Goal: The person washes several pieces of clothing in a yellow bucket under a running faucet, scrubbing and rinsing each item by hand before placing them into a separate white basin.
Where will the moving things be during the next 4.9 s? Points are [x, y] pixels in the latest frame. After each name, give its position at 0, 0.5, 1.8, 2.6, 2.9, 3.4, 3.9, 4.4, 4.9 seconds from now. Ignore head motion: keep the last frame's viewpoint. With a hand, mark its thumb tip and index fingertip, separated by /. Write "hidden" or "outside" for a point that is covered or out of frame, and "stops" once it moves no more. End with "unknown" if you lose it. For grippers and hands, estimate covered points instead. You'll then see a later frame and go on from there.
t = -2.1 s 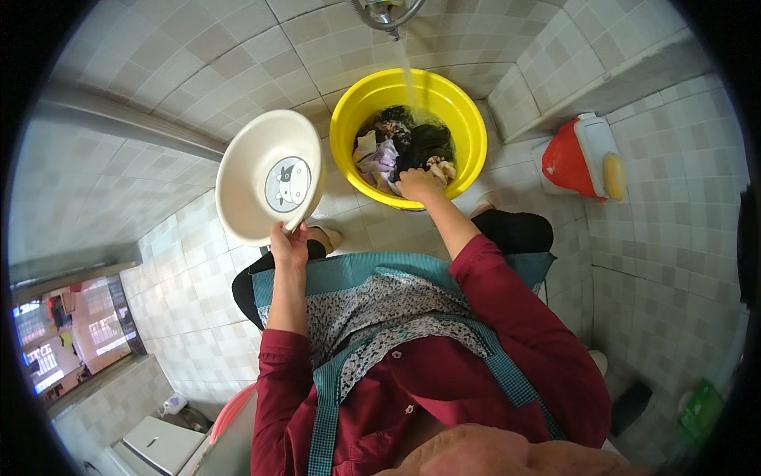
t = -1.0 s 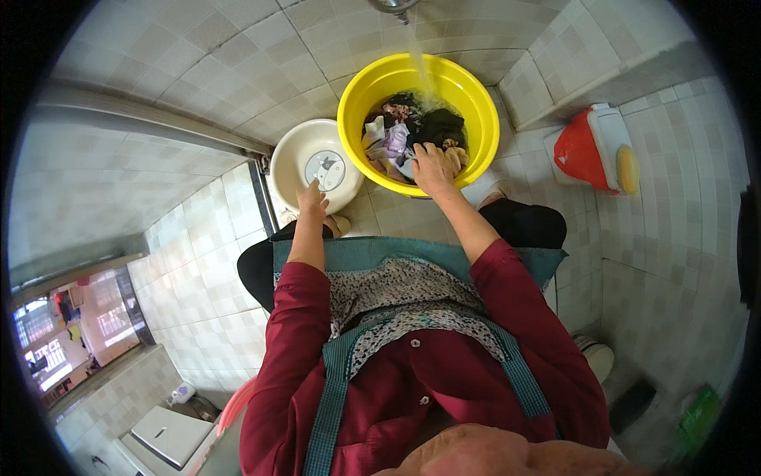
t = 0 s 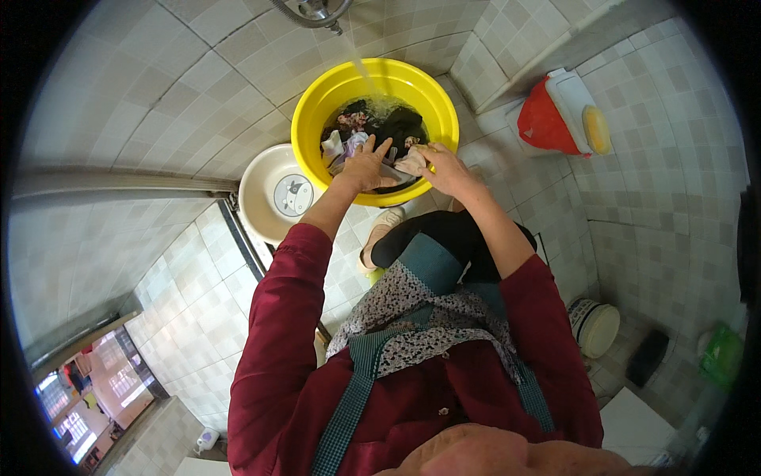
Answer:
blue-gray garment: [392, 174] hidden [377, 169] [371, 142] [365, 149] [358, 160] [351, 170] [324, 122] [333, 149]
beige garment: [411, 162] hidden hidden [428, 135] stops
lilac garment: [354, 145] [354, 145] [354, 145] [354, 145] [354, 145] [354, 145] [354, 128] [365, 116] [356, 123]
left hand: [392, 185]/[389, 139] [391, 193]/[392, 151] [376, 157]/[376, 139] [344, 147]/[334, 118] [371, 134]/[342, 100] [392, 157]/[377, 128] [391, 187]/[394, 177] [367, 139]/[339, 108] [395, 168]/[388, 150]
right hand: [421, 168]/[420, 150] [401, 172]/[396, 154] [405, 164]/[406, 152] [402, 168]/[400, 157] [399, 168]/[397, 158] [393, 168]/[393, 155] [390, 167]/[392, 158] [383, 171]/[386, 163] [380, 174]/[382, 164]

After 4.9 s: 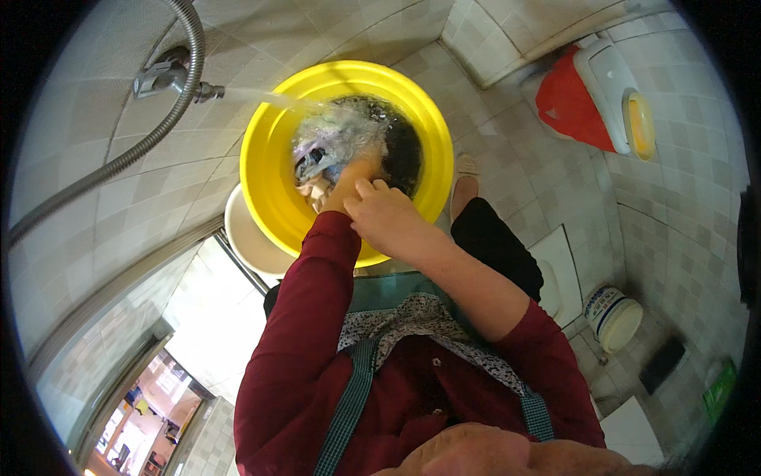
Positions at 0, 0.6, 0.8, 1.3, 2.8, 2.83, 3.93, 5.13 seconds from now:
blue-gray garment: [314, 162] [319, 191] [317, 194] [346, 158] [379, 137] [379, 137] [371, 149] [393, 121]
beige garment: [315, 190] [315, 190] [315, 190] [315, 190] [313, 167] [313, 165] [305, 178] [305, 178]
left hand: [388, 174]/[378, 151] [374, 202]/[372, 192] [371, 224]/[367, 194] [362, 187]/[352, 160] [357, 172]/[355, 154] [358, 169]/[355, 152] [361, 210]/[344, 191] [370, 198]/[364, 192]
right hand: [357, 224]/[358, 209] [370, 189]/[370, 186] [360, 205]/[362, 189] [356, 216]/[359, 203] [376, 228]/[375, 217] [376, 227]/[375, 216] [380, 175]/[378, 153] [364, 159]/[364, 144]

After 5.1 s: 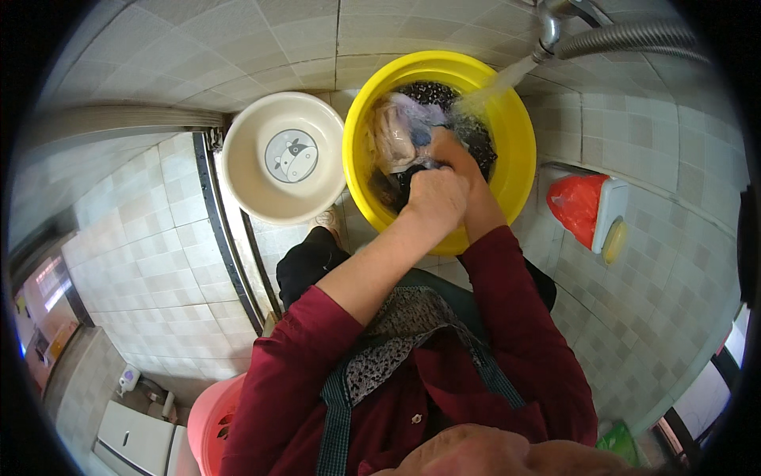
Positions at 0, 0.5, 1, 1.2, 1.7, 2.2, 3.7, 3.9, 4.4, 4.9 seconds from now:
blue-gray garment: [426, 129] [485, 149] [479, 136] [443, 112] [454, 133] [465, 142] [523, 143] [534, 157] [518, 164] [530, 132]
left hand: [460, 200]/[450, 190] [458, 126]/[449, 138] [463, 139]/[451, 136] [469, 143]/[442, 132] [465, 131]/[427, 126] [460, 133]/[452, 128] [518, 167]/[526, 151] [522, 167]/[519, 160] [496, 143]/[489, 151] [457, 126]/[470, 129]
right hand: [420, 152]/[422, 139] [498, 150]/[497, 146] [499, 131]/[505, 125] [451, 146]/[456, 125] [467, 131]/[465, 122] [482, 133]/[492, 123] [550, 152]/[534, 132] [559, 158]/[532, 135] [528, 138]/[516, 137] [546, 107]/[536, 111]

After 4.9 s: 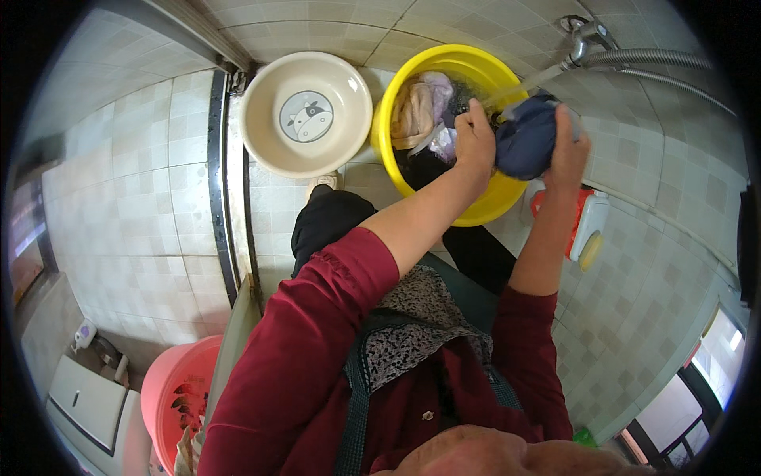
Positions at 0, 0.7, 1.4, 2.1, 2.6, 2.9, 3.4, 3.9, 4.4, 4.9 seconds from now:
blue-gray garment: [530, 137] [311, 103] stops
beige garment: [413, 114] [413, 114] [412, 125] [481, 118] [488, 137] [502, 114] [454, 113] [470, 140] [452, 119] [509, 143]
left hand: [479, 110]/[486, 118] [503, 144]/[502, 144] [506, 146]/[497, 131] [488, 117]/[476, 122] [478, 114]/[492, 117] [492, 126]/[489, 119] [490, 154]/[478, 145] [484, 119]/[484, 118] [494, 158]/[476, 154] [510, 120]/[490, 115]
right hand: [558, 107]/[547, 111] [524, 111]/[522, 99] [415, 136]/[420, 115] [518, 121]/[503, 118] [503, 132]/[496, 134] [525, 128]/[529, 125] [451, 119]/[452, 115] [490, 135]/[484, 133] [459, 125]/[462, 110] [535, 149]/[534, 135]

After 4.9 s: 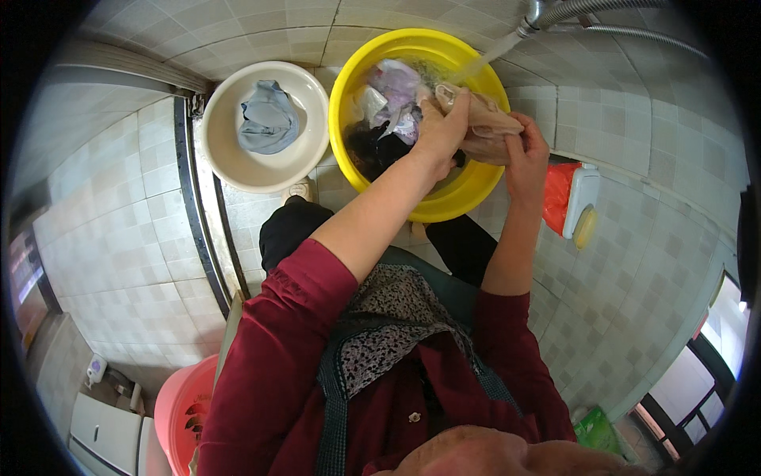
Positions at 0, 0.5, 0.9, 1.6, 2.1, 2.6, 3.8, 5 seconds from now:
beige garment: [482, 125] [499, 130] [489, 139] [336, 84] [261, 142] stops
black garment with white speckles: [445, 109] [445, 109] [445, 109] [445, 109] [456, 125] [437, 126] [428, 103] [472, 129]
left hand: [473, 102]/[454, 99] [495, 111]/[496, 113] [470, 105]/[476, 114] [469, 116]/[475, 137] [431, 86]/[440, 95] [421, 73]/[431, 87] [457, 153]/[455, 140] [439, 95]/[467, 90]
right hand: [507, 129]/[504, 115] [518, 122]/[502, 98] [502, 125]/[489, 124] [427, 40]/[433, 7] [462, 116]/[468, 102] [432, 123]/[433, 122] [449, 124]/[460, 101] [509, 107]/[502, 106]

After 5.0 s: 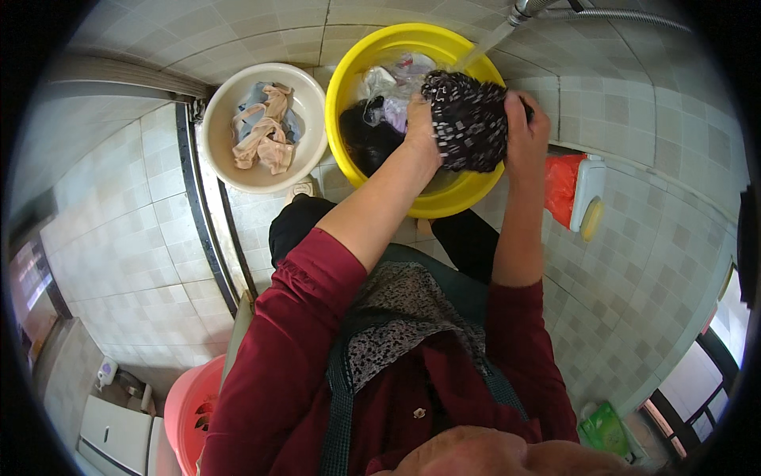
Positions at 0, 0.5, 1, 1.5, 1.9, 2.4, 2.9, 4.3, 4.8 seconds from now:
black garment with white speckles: [467, 121] [481, 134] [483, 144] [490, 93] [254, 105] [261, 121] stops
lilac garment: [407, 86] [407, 86] [407, 86] [407, 86] [407, 86] [406, 98] [426, 104] [472, 122] [418, 91]
left hand: [434, 89]/[462, 82] [515, 119]/[473, 98] [490, 102]/[471, 102] [471, 111]/[473, 109] [471, 160]/[466, 154] [440, 189]/[437, 188] [447, 168]/[440, 167] [448, 92]/[459, 80] [440, 121]/[430, 116]
right hand: [504, 97]/[498, 97] [529, 123]/[504, 107] [506, 111]/[498, 107] [603, 68]/[593, 44] [350, 14]/outside [424, 120]/[423, 99] [461, 129]/[460, 133] [510, 128]/[502, 126] [439, 114]/[446, 95]

